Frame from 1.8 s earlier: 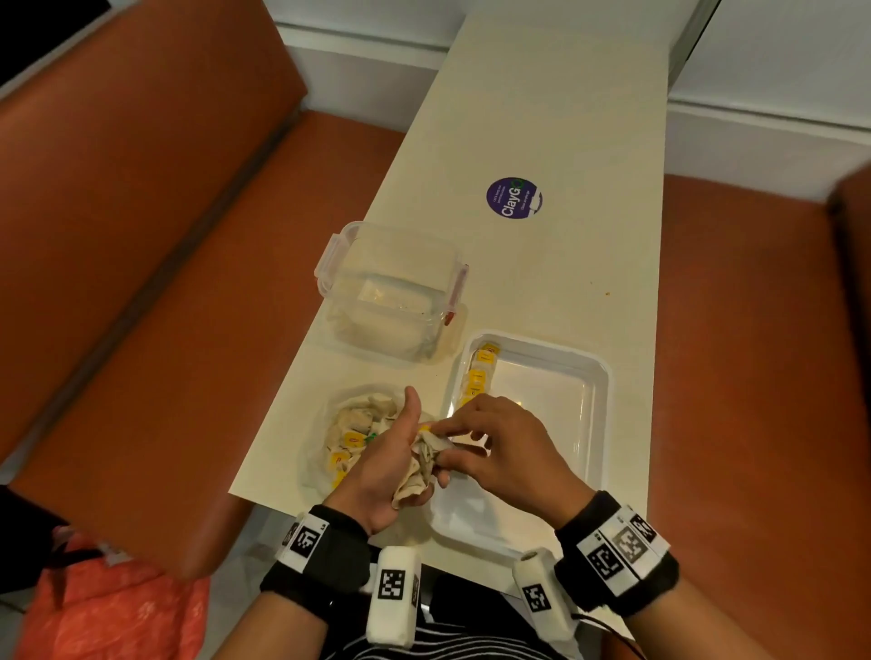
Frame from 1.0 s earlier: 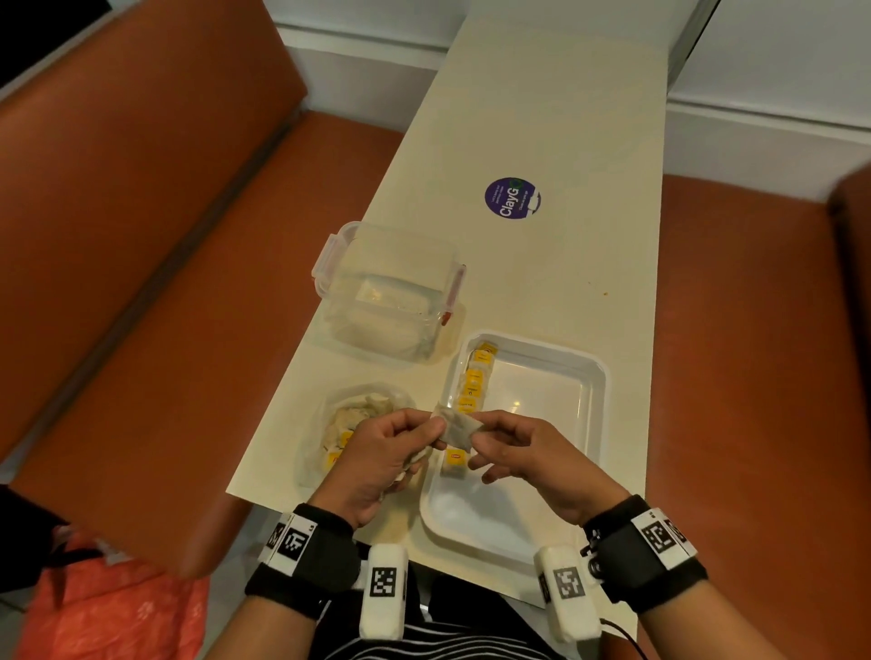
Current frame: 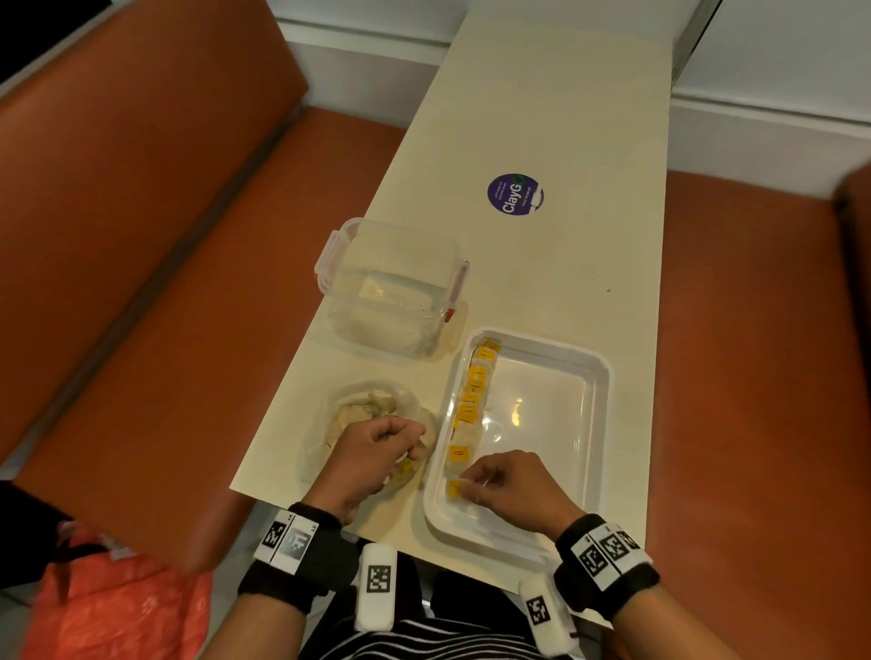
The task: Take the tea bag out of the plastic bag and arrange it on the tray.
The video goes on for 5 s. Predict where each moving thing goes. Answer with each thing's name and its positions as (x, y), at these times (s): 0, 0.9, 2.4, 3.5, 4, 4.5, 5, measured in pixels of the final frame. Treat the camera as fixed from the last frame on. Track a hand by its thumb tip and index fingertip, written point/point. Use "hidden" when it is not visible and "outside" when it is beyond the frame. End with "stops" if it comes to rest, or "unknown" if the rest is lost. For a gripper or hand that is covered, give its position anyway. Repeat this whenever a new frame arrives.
tea bag with yellow tag: hidden hidden hidden (418, 459) (467, 422) (497, 407) (483, 389)
left hand: (417, 424)/(421, 435) (410, 406)/(433, 433) (399, 433)/(412, 445) (401, 375)/(458, 404) (448, 410)/(462, 410) (487, 405)/(491, 422) (473, 389)/(481, 399)
right hand: (456, 486)/(460, 487) (461, 450)/(467, 436) (459, 505)/(465, 498) (416, 480)/(421, 461) (481, 412)/(478, 408) (511, 402)/(507, 390) (507, 446)/(508, 441)

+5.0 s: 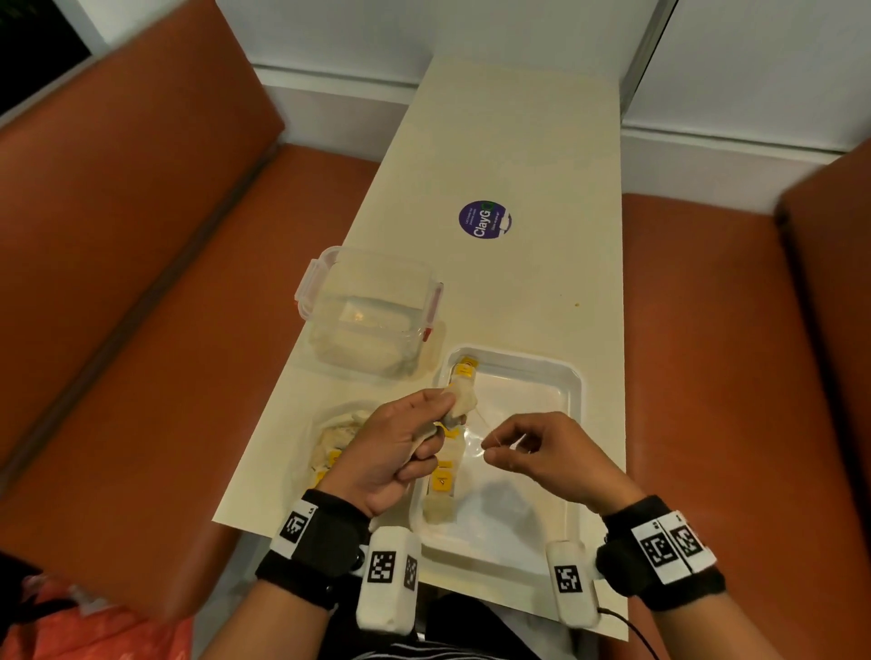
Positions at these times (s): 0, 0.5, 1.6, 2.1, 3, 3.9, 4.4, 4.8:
tea bag with yellow tag: (460, 400) (463, 408) (489, 403) (488, 396) (484, 376) (483, 364) stops
tea bag with yellow tag: hidden hidden hidden hidden (393, 450) (395, 461) (413, 439) (429, 420)
left hand: (450, 400)/(457, 409) (452, 407)/(459, 413) (478, 405)/(486, 394) (472, 397)/(482, 398) (395, 421)/(404, 405) (404, 433)/(406, 416) (407, 434)/(414, 402) (426, 426)/(419, 388)
right hand: (486, 454)/(486, 449) (505, 426)/(492, 421) (490, 396)/(497, 398) (492, 408)/(496, 365) (488, 367)/(487, 367) (488, 361)/(498, 361) (475, 388)/(478, 369) (435, 438)/(450, 409)

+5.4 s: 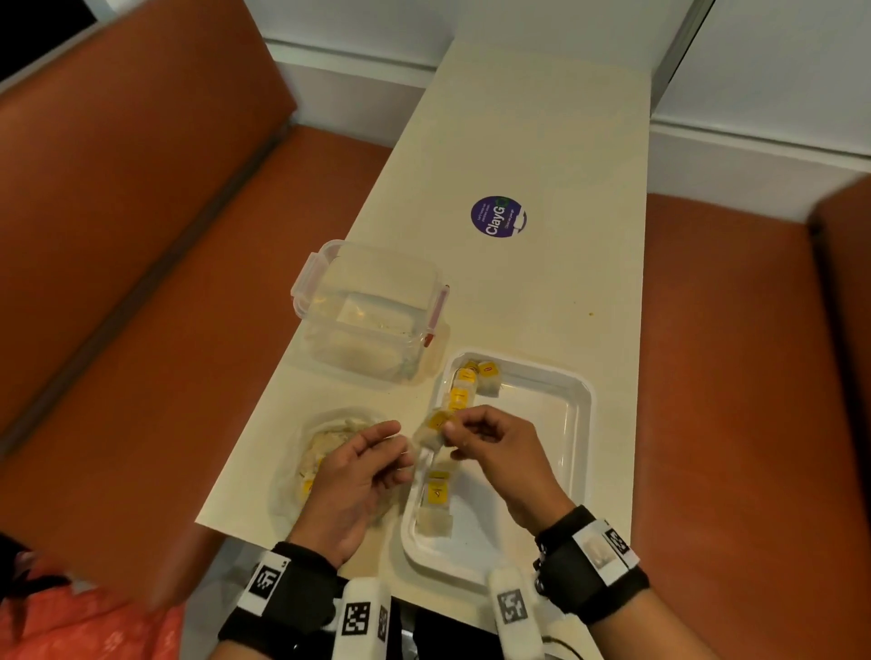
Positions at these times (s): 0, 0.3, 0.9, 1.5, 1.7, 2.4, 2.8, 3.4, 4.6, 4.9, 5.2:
tea bag with yellow tag: (434, 427) (489, 396) (488, 386) stops
bunch of tea bags: hidden hidden hidden (364, 461) (356, 458) (332, 468) (306, 458) (316, 451) (354, 501) (385, 500) (393, 500)
left hand: (398, 442)/(398, 428) (344, 450)/(347, 435) (354, 469)/(346, 443) (371, 467)/(370, 450) (368, 465)/(356, 451) (323, 470)/(328, 455) (287, 465)/(306, 448) (295, 458)/(317, 443) (351, 450)/(388, 434) (357, 444)/(405, 437) (387, 439)/(425, 438)
right hand: (450, 428)/(450, 424) (495, 393)/(495, 386) (489, 386)/(497, 380) (477, 385)/(489, 387) (469, 393)/(480, 394) (370, 495)/(368, 424) (311, 521)/(311, 425) (348, 397)/(296, 436) (345, 488)/(332, 462) (398, 536)/(383, 488) (412, 493)/(411, 493)

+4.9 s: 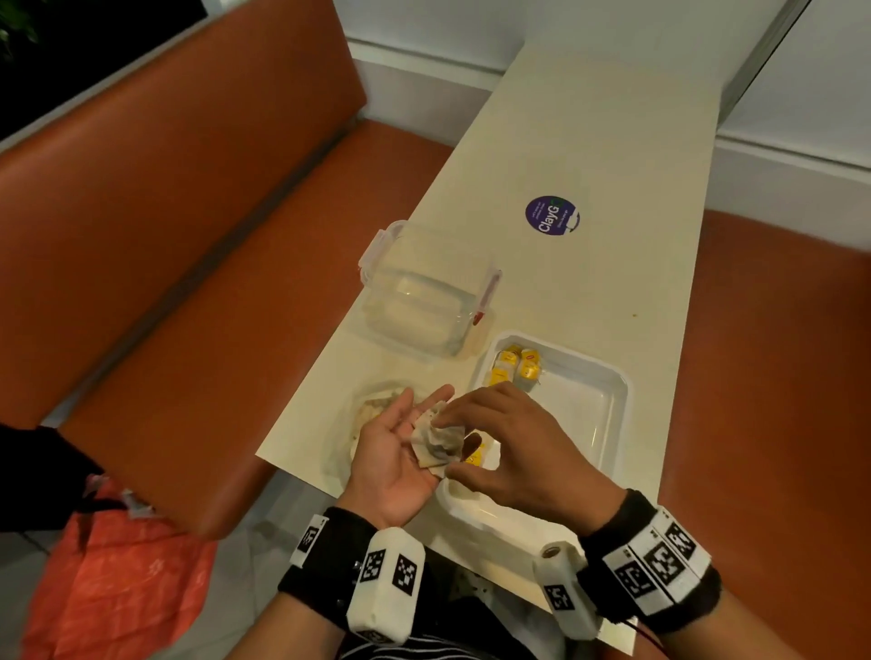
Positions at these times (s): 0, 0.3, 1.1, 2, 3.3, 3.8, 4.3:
tea bag with yellow tag: hidden hidden (512, 423) (527, 378) (534, 375) stops
beige tea bag: hidden hidden hidden hidden (471, 461) (527, 469) (543, 481)
left hand: (414, 392)/(455, 393) (442, 390)/(474, 395) (497, 420)/(492, 416) (442, 429)/(444, 436) (463, 398)/(503, 420) (528, 448)/(531, 462) (540, 458)/(553, 475)
right hand: (447, 469)/(437, 427) (462, 435)/(460, 436) (514, 431)/(513, 425) (528, 380)/(535, 380) (484, 458)/(493, 450) (544, 454)/(540, 446) (562, 462)/(551, 458)

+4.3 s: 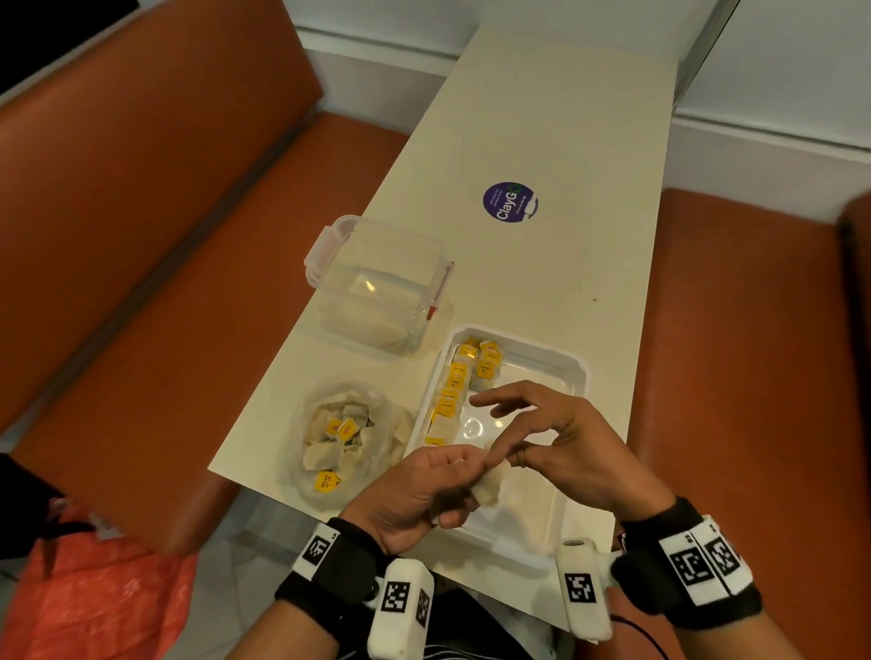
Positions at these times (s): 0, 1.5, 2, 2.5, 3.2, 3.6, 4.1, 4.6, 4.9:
beige tea bag: (487, 480) (478, 388) (480, 384) stops
beige tea bag: hidden hidden (405, 424) (429, 432) (443, 448) (471, 420) (474, 397) stops
beige tea bag: hidden hidden (393, 464) (390, 492) hidden hidden hidden hidden hidden
left hand: (483, 456)/(499, 473) (402, 424)/(407, 431) (383, 386)/(427, 399) (427, 443)/(443, 425) (432, 448)/(437, 452) (390, 440)/(400, 441) (360, 439)/(374, 444) (371, 434)/(383, 436) (374, 434)/(386, 437)
right hand: (506, 459)/(489, 457) (482, 380)/(486, 375) (432, 407)/(433, 394) (436, 427)/(435, 421) (450, 447)/(445, 444) (477, 414)/(474, 415) (475, 397)/(481, 389) (481, 393)/(493, 387) (471, 407)/(486, 395)

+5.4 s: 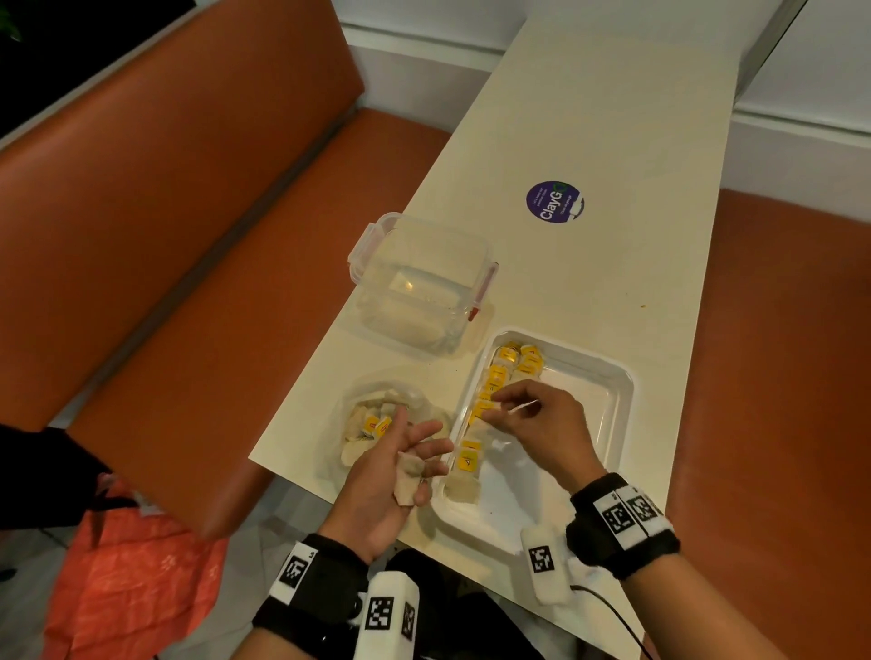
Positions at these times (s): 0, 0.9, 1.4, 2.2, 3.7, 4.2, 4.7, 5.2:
beige tea bag: (408, 478) (442, 479) (442, 475) (518, 408) (510, 414) stops
bunch of tea bags: hidden (376, 436) (376, 436) (383, 425) (368, 434) (344, 427) (353, 430) (345, 454)
left hand: (404, 409)/(442, 429) (436, 461)/(466, 454) (440, 452)/(462, 450) (387, 452)/(380, 426) (346, 436)/(356, 420) (327, 425)/(361, 400) (333, 427)/(354, 402) (343, 406)/(377, 411)
right hand: (483, 413)/(495, 399) (447, 481)/(446, 450) (450, 473)/(443, 471) (520, 403)/(526, 401) (387, 462)/(398, 403) (360, 475)/(357, 420) (372, 460)/(365, 427) (356, 435)/(356, 439)

